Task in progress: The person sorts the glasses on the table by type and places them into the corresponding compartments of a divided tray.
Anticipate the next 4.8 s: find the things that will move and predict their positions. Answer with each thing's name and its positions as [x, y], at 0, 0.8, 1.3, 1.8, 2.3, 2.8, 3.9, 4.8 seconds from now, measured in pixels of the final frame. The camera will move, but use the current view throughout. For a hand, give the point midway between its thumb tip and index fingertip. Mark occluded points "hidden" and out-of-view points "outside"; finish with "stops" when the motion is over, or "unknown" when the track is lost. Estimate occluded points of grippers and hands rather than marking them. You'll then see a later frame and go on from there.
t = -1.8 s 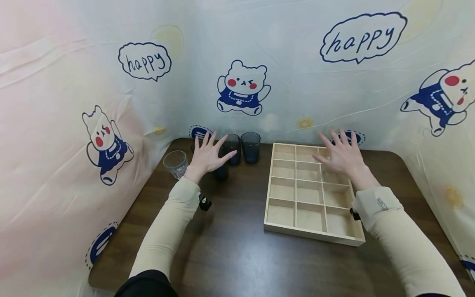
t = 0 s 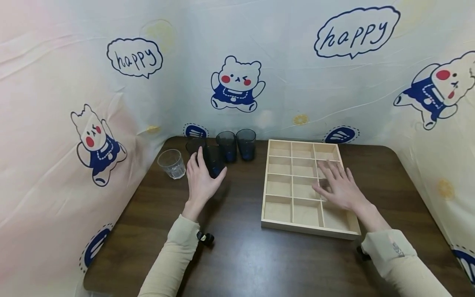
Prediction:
dark tinted glass: [215, 160] [214, 159] [216, 160] [216, 158] [215, 159] [214, 160] [239, 155] [264, 143]
left hand: [206, 157] [205, 161] [207, 164] [208, 164] [208, 163] [209, 164] [233, 159] [258, 147]
right hand: [310, 174] [308, 184] stops

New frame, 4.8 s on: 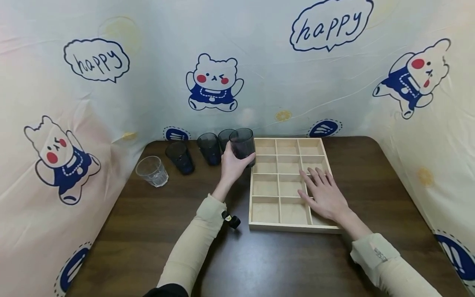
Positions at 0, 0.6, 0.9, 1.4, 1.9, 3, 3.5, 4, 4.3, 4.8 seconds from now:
dark tinted glass: [243, 146] [253, 140] [256, 138] [264, 135] [267, 139] [264, 140] stops
left hand: [240, 147] [250, 138] [254, 137] [260, 135] [261, 139] [257, 141] [256, 142] [250, 148] [235, 154] [205, 154]

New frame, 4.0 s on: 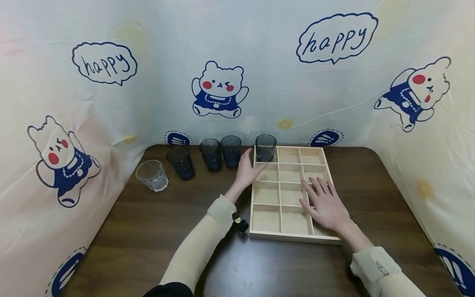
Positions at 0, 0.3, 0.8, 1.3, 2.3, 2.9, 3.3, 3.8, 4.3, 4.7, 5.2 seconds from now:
dark tinted glass: [181, 163] [181, 163] [181, 163] [181, 163] [180, 160] [180, 159] [180, 159] [180, 160] [186, 163] [192, 165] [201, 164]
left hand: [252, 154] [238, 160] [209, 159] [180, 165] [173, 166] [174, 161] [175, 160] [178, 161] [183, 162] [190, 163] [199, 162]

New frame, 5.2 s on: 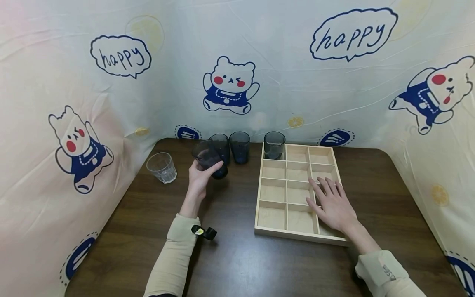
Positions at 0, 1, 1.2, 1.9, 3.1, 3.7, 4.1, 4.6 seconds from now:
dark tinted glass: [210, 159] [246, 162] [254, 160] [269, 158] [274, 164] stops
left hand: [208, 157] [245, 158] [252, 158] [268, 159] [269, 165] [267, 165] [267, 165] [262, 163]

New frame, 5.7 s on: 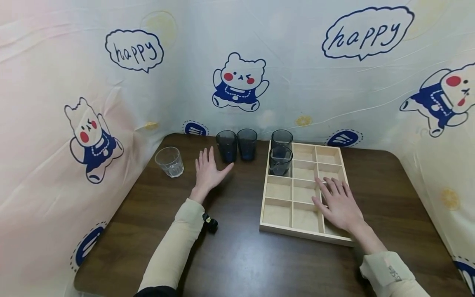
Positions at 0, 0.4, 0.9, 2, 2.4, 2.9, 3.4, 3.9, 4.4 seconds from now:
dark tinted glass: [227, 145] [227, 145] [226, 145] [227, 146] [229, 151] [234, 159] [243, 165] [259, 170] [271, 174]
left hand: [215, 155] [216, 154] [218, 146] [224, 144] [227, 149] [231, 153] [241, 157] [257, 166] [269, 171]

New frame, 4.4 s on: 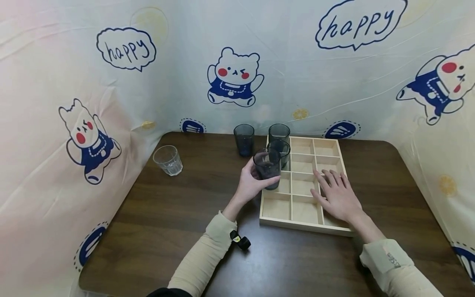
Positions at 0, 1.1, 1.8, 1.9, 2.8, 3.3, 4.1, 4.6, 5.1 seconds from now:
dark tinted glass: [268, 168] [277, 174] [282, 176] [281, 176] [278, 176] stops
left hand: [266, 166] [275, 174] [277, 176] [277, 176] [276, 176] [273, 176] [257, 167] [228, 150] [232, 146]

